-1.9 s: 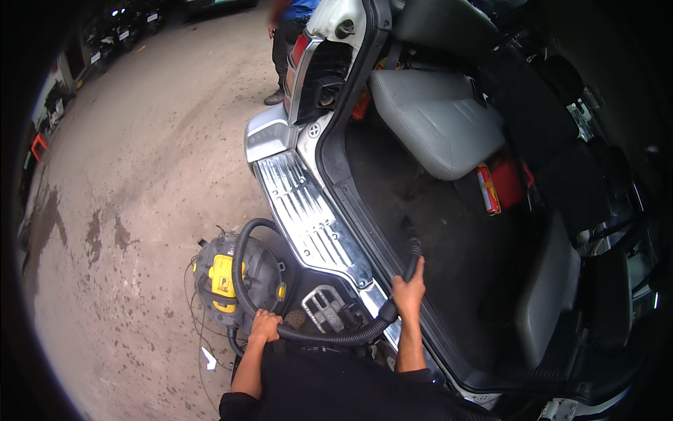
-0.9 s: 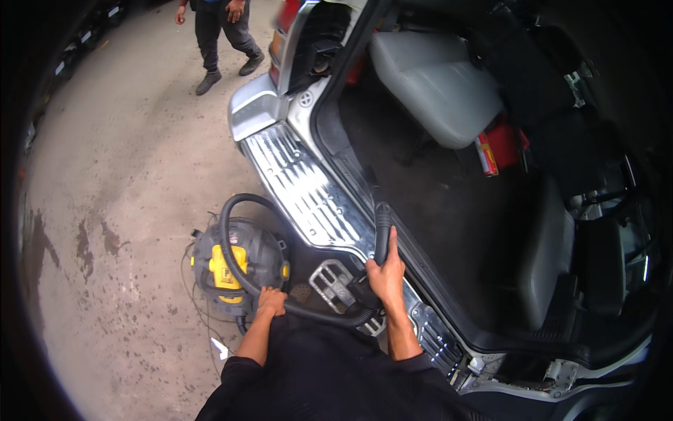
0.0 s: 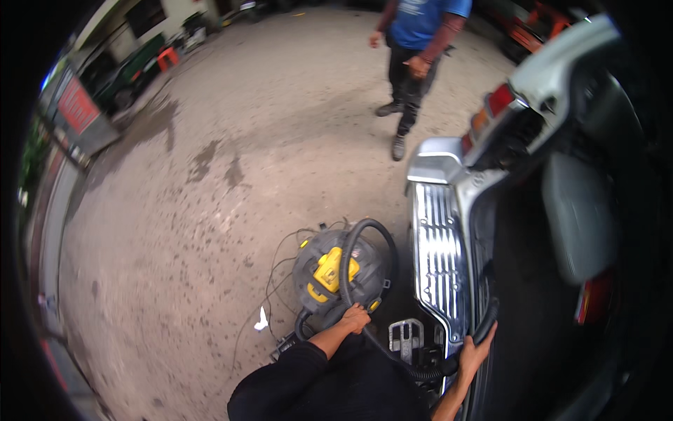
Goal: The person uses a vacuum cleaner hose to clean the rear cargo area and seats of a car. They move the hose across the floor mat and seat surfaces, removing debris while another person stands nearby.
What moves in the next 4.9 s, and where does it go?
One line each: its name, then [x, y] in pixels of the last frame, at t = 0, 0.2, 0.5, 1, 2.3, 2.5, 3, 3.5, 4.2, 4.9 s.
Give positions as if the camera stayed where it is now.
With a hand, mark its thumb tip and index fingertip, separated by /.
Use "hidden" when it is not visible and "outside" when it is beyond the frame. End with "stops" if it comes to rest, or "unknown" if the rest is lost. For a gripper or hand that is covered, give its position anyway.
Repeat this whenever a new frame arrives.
black vacuum hose with nozzle: [415, 374] [379, 336] [374, 339] [406, 376] [381, 353] [380, 353] [397, 341] [419, 331] [413, 313] [442, 373]
left hand: [357, 328]/[364, 324] [368, 326]/[369, 321] [362, 331]/[365, 325] [355, 336]/[361, 331] [345, 326]/[355, 322] [343, 325]/[354, 320] [343, 318]/[352, 313] [353, 318]/[363, 310] [348, 301]/[358, 291] [377, 327]/[389, 321]
right hand: [469, 341]/[497, 323] [478, 330]/[504, 316] [477, 312]/[504, 301] [472, 342]/[501, 327] [439, 331]/[470, 313] [448, 320]/[477, 302] [472, 293]/[497, 278] [477, 281]/[500, 265] [483, 273]/[503, 259] [530, 360]/[558, 348]

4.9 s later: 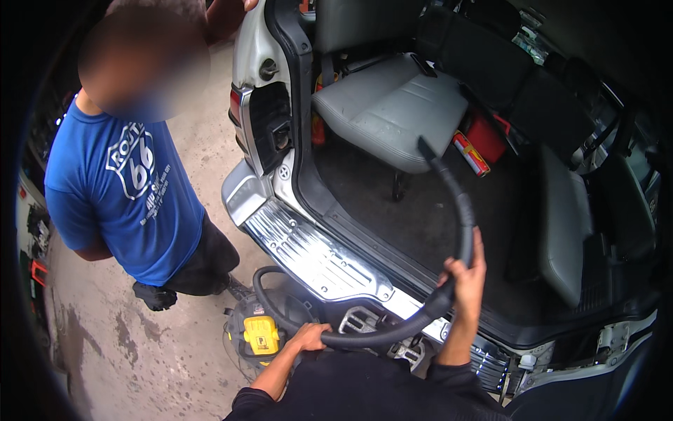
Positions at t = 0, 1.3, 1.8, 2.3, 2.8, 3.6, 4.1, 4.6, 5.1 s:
black vacuum hose with nozzle: [397, 334] [444, 277] [409, 272] [390, 277] [383, 277] [438, 240] [454, 253] [463, 313] [476, 301]
left hand: [326, 345]/[330, 333] [395, 332]/[396, 309] [365, 327]/[362, 309] [348, 331]/[347, 315] [349, 337]/[345, 320] [408, 318]/[400, 303] [408, 331]/[403, 315] [398, 364]/[405, 349] [410, 353]/[415, 339]
right hand: [447, 264]/[468, 226] [431, 163]/[429, 126] [405, 170]/[414, 134] [377, 179]/[390, 143] [379, 164]/[391, 125] [411, 122]/[415, 95] [426, 136]/[427, 108] [465, 201]/[469, 161] [479, 195]/[486, 163]

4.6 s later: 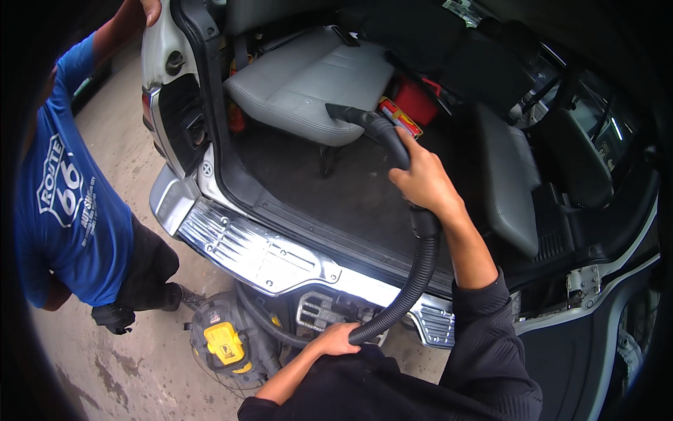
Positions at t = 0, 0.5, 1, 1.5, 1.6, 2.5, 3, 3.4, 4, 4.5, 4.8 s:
black vacuum hose with nozzle: [416, 284] [427, 269] [420, 288] [397, 359] [401, 361] [502, 286] [519, 268] [512, 229] [502, 219] [511, 259] [514, 282]
left hand: [363, 346]/[366, 329] [372, 332]/[373, 316] [359, 343]/[361, 328] [327, 357]/[329, 344] [329, 357]/[333, 343] [414, 331]/[406, 312] [463, 324]/[476, 303] [467, 296]/[472, 262] [471, 271]/[477, 241] [425, 313]/[436, 289] [399, 329]/[412, 311]
right hand: [396, 168]/[396, 124] [411, 159]/[415, 124] [424, 192]/[435, 154] [470, 318]/[484, 269] [479, 335]/[492, 280] [556, 228]/[553, 228] [547, 193]/[560, 181] [532, 163]/[545, 155] [516, 152]/[529, 141] [540, 186]/[549, 168] [548, 211]/[557, 187]

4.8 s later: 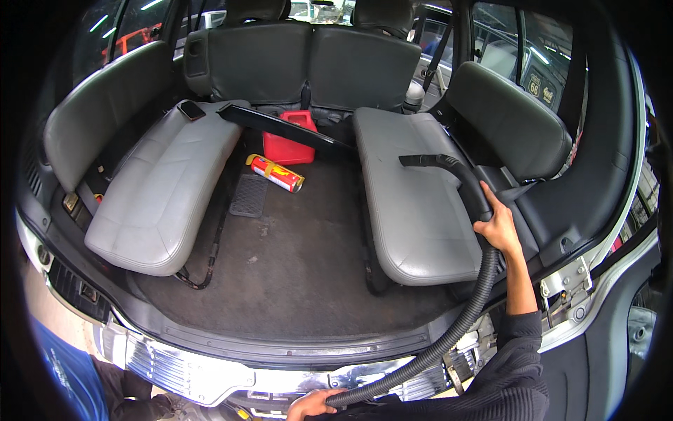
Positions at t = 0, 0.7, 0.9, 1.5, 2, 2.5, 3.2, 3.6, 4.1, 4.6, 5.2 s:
black vacuum hose with nozzle: [452, 337] [440, 355] [437, 393] [443, 359] [466, 395] [470, 397] [410, 381] [446, 371] [435, 376] [452, 322] [458, 292]
left hand: [337, 411]/[347, 389] [336, 410]/[335, 386] [327, 415]/[328, 393] [335, 411]/[334, 386] [340, 418]/[351, 393] [338, 419]/[346, 394] [356, 420]/[357, 400] [401, 401]/[393, 381] [387, 411]/[380, 396] [411, 376]/[410, 344] [423, 351]/[424, 318]
right hand: [479, 221]/[483, 179] [479, 245]/[482, 198] [499, 302]/[502, 245] [473, 256]/[459, 195] [487, 284]/[455, 225] [482, 301]/[448, 249] [461, 340]/[473, 316] [503, 320]/[511, 310] [480, 334]/[486, 326] [488, 243]/[490, 245] [494, 212]/[493, 214]

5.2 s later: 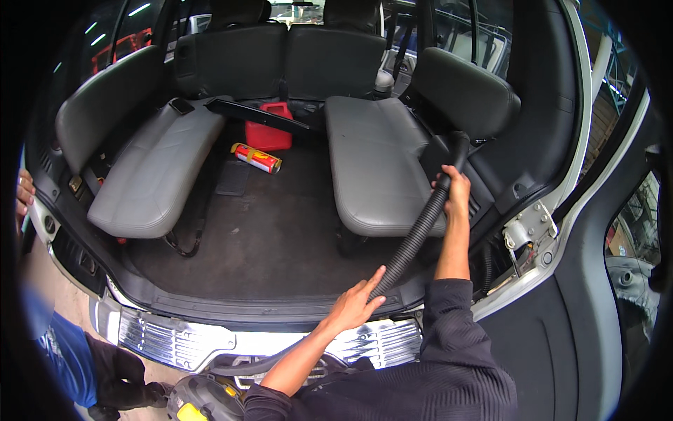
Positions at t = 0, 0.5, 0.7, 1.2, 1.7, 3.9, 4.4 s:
black vacuum hose with nozzle: [413, 240] [386, 323] [364, 335] [331, 358] [295, 371] [263, 336] [261, 329]
small dark rubber floor mat: [232, 177] [232, 177] [232, 177] [232, 177] [232, 177] [238, 189] [257, 204]
left hand: [384, 298]/[381, 265] [357, 365]/[364, 343] [355, 369]/[353, 351] [343, 370]/[336, 351] [305, 383]/[296, 366] [269, 335]/[255, 335] [268, 330]/[254, 331]
right hand: [443, 167]/[444, 171] [407, 254]/[409, 247] [386, 284]/[389, 274] [356, 348]/[342, 327] [314, 368]/[292, 350] [235, 210]/[236, 199] [251, 205]/[253, 190]

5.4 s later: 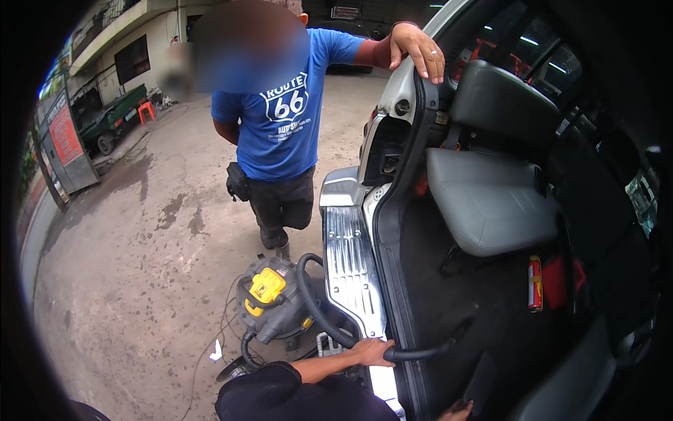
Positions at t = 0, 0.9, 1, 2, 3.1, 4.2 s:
black vacuum hose with nozzle: [391, 355] [355, 375] [357, 376] [364, 370] [399, 412] outside
left hand: [393, 365]/[389, 348] [361, 388]/[357, 368] [359, 388]/[356, 369] [366, 382]/[364, 366] outside/[402, 411] outside
right hand: [472, 402]/[472, 402] [461, 407]/[463, 402] [461, 405]/[465, 400] outside outside outside

